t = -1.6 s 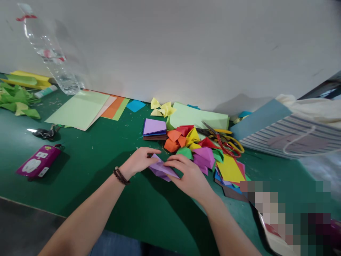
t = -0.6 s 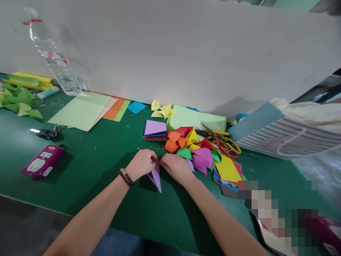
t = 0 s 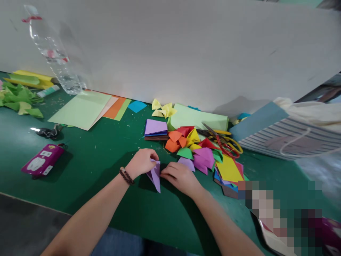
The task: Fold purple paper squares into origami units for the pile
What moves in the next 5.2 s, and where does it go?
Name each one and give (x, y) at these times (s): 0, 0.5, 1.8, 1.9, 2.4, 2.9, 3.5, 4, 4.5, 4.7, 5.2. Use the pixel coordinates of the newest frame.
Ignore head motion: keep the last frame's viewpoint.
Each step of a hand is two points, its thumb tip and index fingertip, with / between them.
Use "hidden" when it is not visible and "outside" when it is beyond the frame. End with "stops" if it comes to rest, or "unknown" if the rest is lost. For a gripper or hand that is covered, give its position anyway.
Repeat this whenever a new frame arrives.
light purple origami paper: (155, 175) (166, 157) (174, 160) (174, 160) (169, 163) (170, 160) (170, 163) (171, 167) (169, 169) (170, 170) (173, 168)
left hand: (155, 162)/(158, 162) (157, 148)/(158, 143) (167, 156)/(170, 154) (166, 157)/(170, 156) (164, 158)/(169, 157) (161, 155)/(163, 154) (162, 158)/(164, 157) (167, 161)/(170, 162) (165, 159)/(169, 162) (167, 161)/(170, 164) (171, 163)/(172, 154)
right hand: (162, 173)/(162, 175) (173, 168)/(171, 155) (175, 160)/(178, 151) (178, 157)/(179, 152) (171, 166)/(171, 155) (173, 163)/(174, 151) (172, 165)/(169, 153) (175, 162)/(174, 162) (172, 165)/(174, 171) (174, 163)/(169, 164) (174, 163)/(176, 166)

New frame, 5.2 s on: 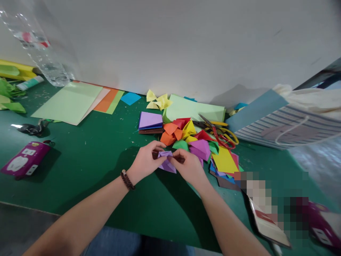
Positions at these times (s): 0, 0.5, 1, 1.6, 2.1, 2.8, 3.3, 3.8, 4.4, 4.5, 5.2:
light purple origami paper: (167, 162) (164, 165) (164, 167) (167, 160) (166, 163) (163, 160) (165, 155) (167, 155) (166, 155) (166, 154) (162, 153)
left hand: (165, 157)/(166, 148) (166, 157)/(164, 157) (165, 151)/(162, 156) (167, 159)/(166, 156) (162, 159)/(166, 152) (160, 155)/(165, 150) (159, 159)/(166, 154) (161, 159)/(166, 153) (162, 157)/(163, 156) (161, 157)/(162, 156) (160, 154)/(158, 156)
right hand: (168, 158)/(170, 160) (167, 156)/(169, 157) (166, 159)/(167, 159) (171, 155)/(173, 155) (173, 159)/(169, 159) (167, 159)/(167, 156) (165, 159)/(165, 157) (166, 157)/(166, 157) (167, 156)/(169, 161) (166, 157)/(167, 160) (167, 159)/(160, 152)

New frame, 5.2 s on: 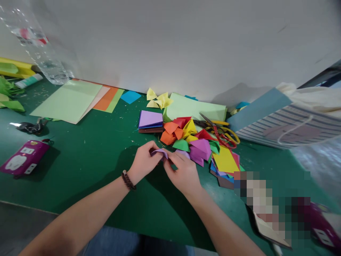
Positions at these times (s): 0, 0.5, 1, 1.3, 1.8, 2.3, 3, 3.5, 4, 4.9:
light purple origami paper: (161, 153) (162, 154) (173, 151) (173, 147) (173, 147) (167, 150) (161, 147) (158, 162) (160, 164) (162, 164)
left hand: (160, 154)/(158, 155) (159, 155)/(155, 159) (165, 151)/(162, 155) (173, 157)/(171, 160) (176, 161)/(172, 158) (171, 150)/(173, 148) (161, 151)/(165, 144) (160, 160)/(158, 159) (165, 157)/(166, 158) (165, 156)/(165, 157)
right hand: (167, 159)/(160, 151) (167, 159)/(161, 156) (183, 153)/(176, 146) (183, 153)/(182, 142) (177, 152)/(177, 152) (176, 156)/(168, 154) (168, 156)/(170, 163) (167, 161)/(165, 161) (170, 160)/(169, 164) (170, 159)/(169, 162)

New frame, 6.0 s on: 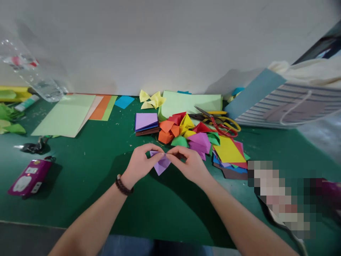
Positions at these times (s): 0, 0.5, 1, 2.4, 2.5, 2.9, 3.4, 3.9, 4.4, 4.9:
light purple origami paper: (161, 163) (166, 159) (167, 163) (166, 161) (166, 161) (165, 161) (165, 153) (159, 153) (163, 149) (166, 150)
left hand: (163, 154)/(164, 156) (166, 154)/(170, 156) (168, 156)/(169, 159) (166, 153)/(166, 153) (166, 154)/(166, 154) (166, 153)/(166, 153) (162, 151)/(166, 146) (158, 154)/(162, 153) (164, 149)/(162, 151) (168, 149)/(164, 150)
right hand: (168, 156)/(168, 158) (175, 155)/(175, 159) (174, 157)/(176, 162) (175, 153)/(172, 155) (174, 153)/(172, 155) (173, 153)/(172, 156) (176, 150)/(174, 153) (167, 160)/(166, 159) (171, 152)/(169, 148) (171, 153)/(170, 147)

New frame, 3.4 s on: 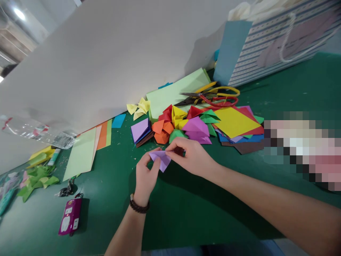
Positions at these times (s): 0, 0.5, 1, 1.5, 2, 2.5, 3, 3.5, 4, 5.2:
light purple origami paper: (161, 159) (156, 161) (159, 155) (163, 154) (165, 175) (163, 175) (169, 181) (167, 177) (167, 174) (163, 171)
left hand: (158, 157)/(161, 151) (158, 162)/(161, 158) (160, 155)/(161, 157) (162, 155)/(162, 155) (163, 169)/(167, 162) (160, 161)/(160, 162) (161, 176)/(165, 175) (159, 179)/(166, 176) (160, 180)/(167, 176) (159, 174)/(166, 168)
right hand: (169, 153)/(168, 156) (165, 166)/(164, 165) (166, 156)/(163, 152) (169, 155)/(166, 150) (169, 167)/(173, 169) (169, 170)/(166, 171) (169, 175)/(170, 173) (170, 183)/(171, 183) (173, 186)/(176, 189) (170, 178)/(171, 178)

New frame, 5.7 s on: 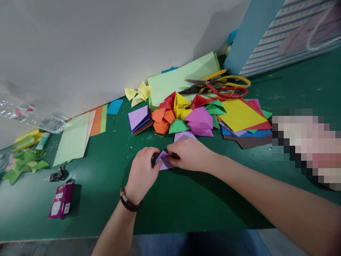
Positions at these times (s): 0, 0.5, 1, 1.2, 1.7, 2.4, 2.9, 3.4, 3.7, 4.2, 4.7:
light purple origami paper: (164, 161) (159, 161) (160, 164) (161, 160) (163, 163) (161, 161) (163, 163) (159, 156) (161, 161) (161, 160) (161, 156)
left hand: (159, 160)/(161, 154) (156, 162)/(159, 161) (152, 160)/(161, 159) (155, 157)/(159, 149) (158, 155)/(164, 154) (156, 157)/(164, 156) (159, 157)/(164, 154) (154, 154)/(158, 148) (157, 155)/(161, 149) (155, 155)/(161, 156) (158, 154)/(160, 156)
right hand: (167, 157)/(172, 157) (166, 168)/(170, 170) (164, 160)/(168, 156) (169, 157)/(168, 157) (168, 151)/(173, 151) (163, 170)/(163, 166) (168, 158)/(166, 151) (169, 158)/(163, 151) (165, 151)/(169, 151) (165, 159)/(167, 161) (166, 168)/(167, 169)

